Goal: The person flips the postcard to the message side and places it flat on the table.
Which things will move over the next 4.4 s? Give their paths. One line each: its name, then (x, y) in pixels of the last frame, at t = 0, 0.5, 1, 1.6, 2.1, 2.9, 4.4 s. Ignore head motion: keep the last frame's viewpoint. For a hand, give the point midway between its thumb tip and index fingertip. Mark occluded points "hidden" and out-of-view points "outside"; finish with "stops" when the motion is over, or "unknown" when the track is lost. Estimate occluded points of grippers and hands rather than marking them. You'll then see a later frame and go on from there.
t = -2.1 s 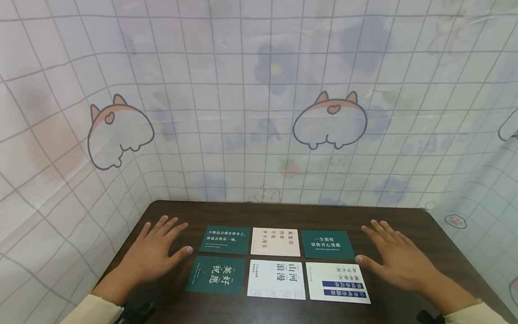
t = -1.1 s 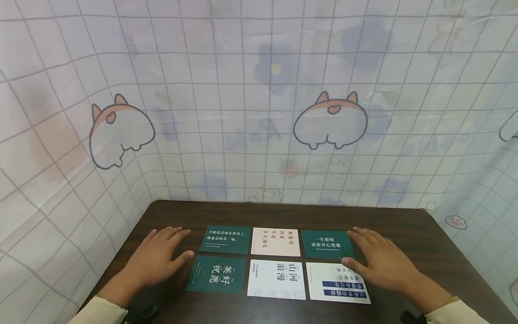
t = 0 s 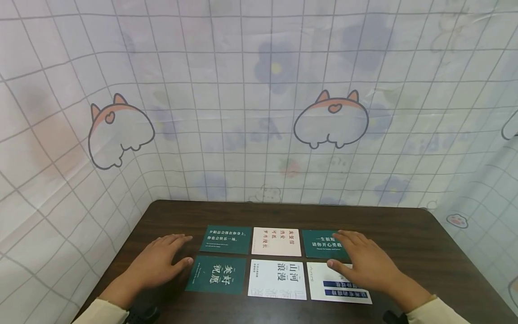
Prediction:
left hand: (194, 245) (194, 249) (195, 251) (196, 253) (196, 256) stops
right hand: (327, 245) (320, 246) (313, 248) (305, 249) (298, 250) (285, 253) (268, 258)

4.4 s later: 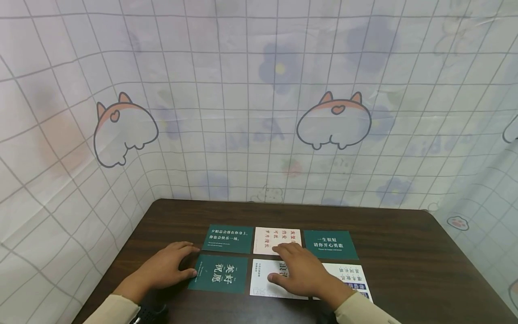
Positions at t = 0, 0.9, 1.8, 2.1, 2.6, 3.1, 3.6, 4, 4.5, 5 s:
right hand: (270, 258) (258, 260) (249, 263) (246, 264) (244, 266) (244, 268) (244, 270) (244, 268) (242, 267) (244, 262)

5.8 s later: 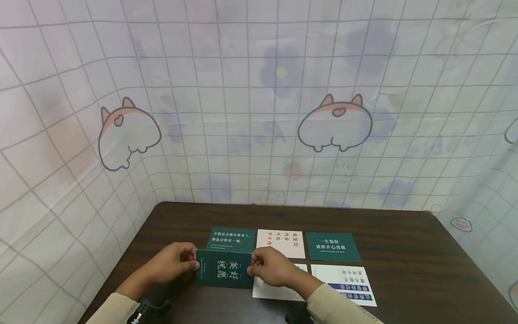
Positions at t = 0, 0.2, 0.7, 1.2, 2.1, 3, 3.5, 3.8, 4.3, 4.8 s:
left hand: (200, 259) (200, 258) (201, 256) (199, 260) (200, 266) (201, 273) (201, 274) (201, 274) (207, 268) (218, 266)
right hand: (250, 266) (250, 266) (250, 264) (249, 268) (246, 274) (246, 277) (245, 279) (245, 279) (248, 275) (257, 273)

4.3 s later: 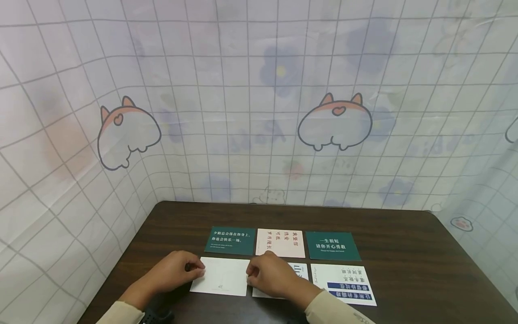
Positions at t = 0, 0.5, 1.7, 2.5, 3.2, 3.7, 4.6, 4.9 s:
left hand: (206, 267) (218, 266) (234, 263) (243, 265) (248, 266) (251, 266) (257, 269) (258, 269)
right hand: (248, 274) (257, 272) (275, 272) (288, 271) (298, 271) (302, 272) stops

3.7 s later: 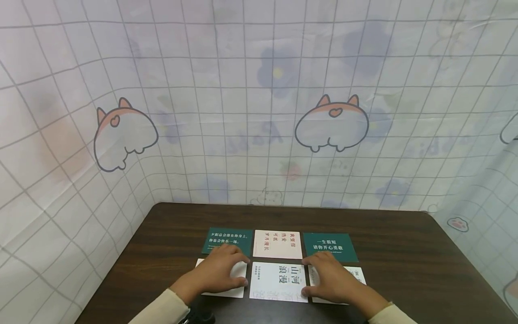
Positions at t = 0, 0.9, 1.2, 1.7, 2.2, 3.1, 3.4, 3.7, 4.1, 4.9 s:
white postcard with four large characters and a handwritten message: (278, 282) (278, 282) (278, 282) (278, 281) (278, 280) (278, 280) (278, 280) (278, 278) (278, 275) (278, 270)

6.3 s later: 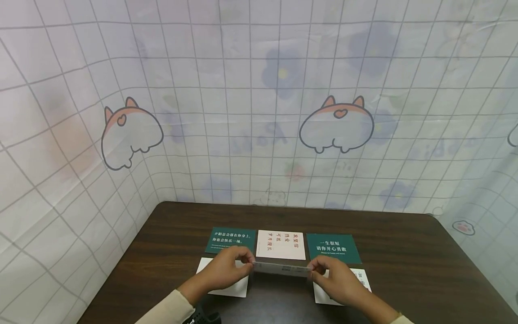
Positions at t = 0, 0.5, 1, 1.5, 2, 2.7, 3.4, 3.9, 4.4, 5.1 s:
white postcard with four large characters and a handwritten message: (282, 269) (282, 270) (281, 272) (281, 275) (281, 277) stops
left hand: (253, 261) (254, 261) (255, 266) (257, 272) (256, 275) (256, 277) (257, 278) (266, 275) (275, 275) (288, 277)
right hand: (305, 268) (307, 271) (304, 273) (302, 279) (302, 281) (302, 282) (302, 284) (305, 281) (311, 278) (320, 277)

